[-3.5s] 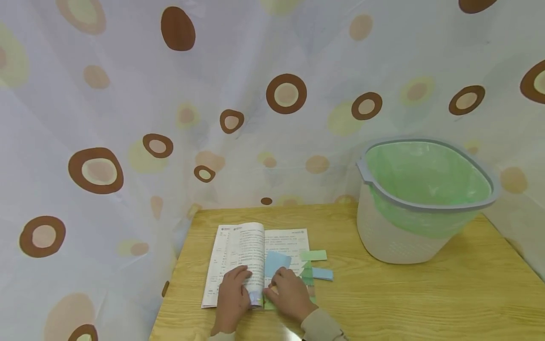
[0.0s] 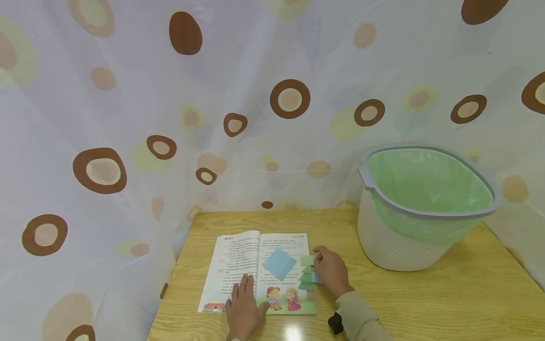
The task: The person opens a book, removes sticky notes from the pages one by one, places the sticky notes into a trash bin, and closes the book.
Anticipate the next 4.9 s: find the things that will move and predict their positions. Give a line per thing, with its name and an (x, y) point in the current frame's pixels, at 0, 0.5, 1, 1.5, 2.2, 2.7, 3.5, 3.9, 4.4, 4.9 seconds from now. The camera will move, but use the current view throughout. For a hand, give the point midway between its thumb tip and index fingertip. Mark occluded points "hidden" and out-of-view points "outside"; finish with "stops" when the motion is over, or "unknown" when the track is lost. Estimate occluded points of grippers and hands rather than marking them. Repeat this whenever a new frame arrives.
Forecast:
narrow green sticky note: (310, 260) (308, 258) (308, 259) (308, 258) (314, 247) (334, 218) (429, 184) (424, 183) hidden hidden
right hand: (319, 251) (312, 257) (314, 258) (315, 258) (315, 243) (340, 223) (430, 182) (423, 182) (421, 187) (399, 202)

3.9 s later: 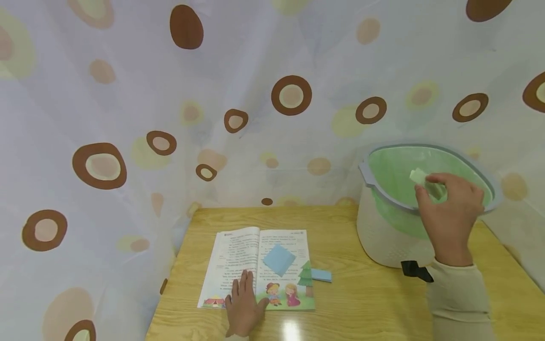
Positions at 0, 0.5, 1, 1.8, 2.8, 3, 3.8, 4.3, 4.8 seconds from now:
right hand: (424, 180) (421, 185) (400, 200) (349, 230) (294, 268) (291, 265) (284, 260) (286, 263) (286, 258)

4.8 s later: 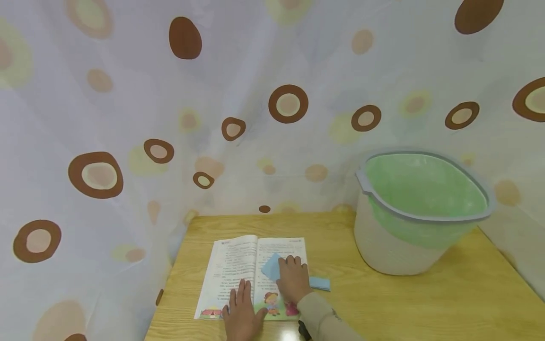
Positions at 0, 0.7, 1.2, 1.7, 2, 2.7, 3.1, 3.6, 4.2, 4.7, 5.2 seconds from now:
square blue sticky note: (273, 267) (275, 268) (276, 272) (278, 273) (280, 274) (307, 249) (366, 220) (455, 207) (451, 198) (438, 195) (419, 209)
right hand: (284, 267) (289, 266) (290, 267) (292, 269) (291, 271) (312, 247) (376, 223) (455, 207) (459, 199) (446, 201) (442, 206)

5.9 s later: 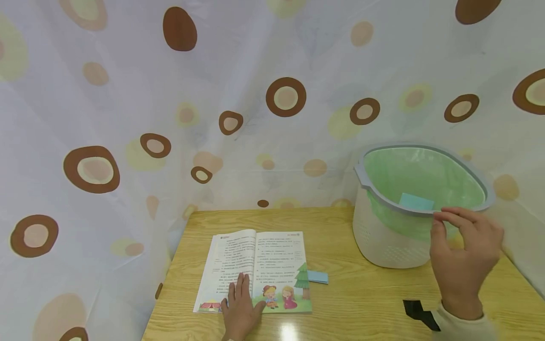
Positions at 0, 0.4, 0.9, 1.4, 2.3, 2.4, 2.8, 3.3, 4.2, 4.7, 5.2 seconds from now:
right hand: (438, 213) (406, 231) (356, 250) (325, 265) (307, 276) (307, 276) (306, 277) (308, 275) (288, 274) (273, 281) (264, 288)

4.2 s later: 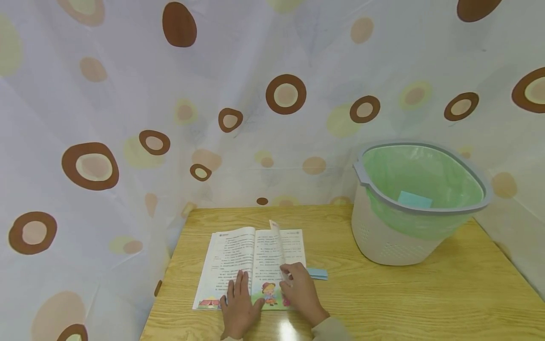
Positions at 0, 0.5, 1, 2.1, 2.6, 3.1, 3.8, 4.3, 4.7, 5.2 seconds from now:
left hand: (263, 280) (258, 274) (258, 276) (219, 285) (238, 273) (250, 270) (259, 278) stops
right hand: (287, 272) (273, 278) (263, 285) (275, 289) (275, 290) (275, 290) (274, 284) (276, 283) (296, 271) (311, 264)

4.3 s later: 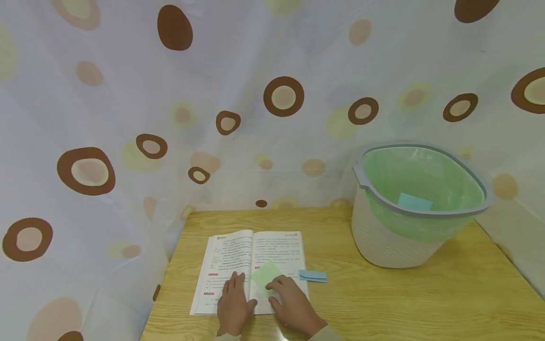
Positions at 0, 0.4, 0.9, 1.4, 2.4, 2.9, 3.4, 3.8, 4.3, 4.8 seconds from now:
narrow folded blue sticky note: (313, 276) (313, 276) (308, 276) (306, 275) (305, 276) (306, 276) (308, 274) (314, 269) (327, 253) (377, 227)
right hand: (275, 288) (295, 275) (310, 268) (311, 271) (313, 273) (312, 273) (312, 272) (318, 264) (329, 249) (377, 228)

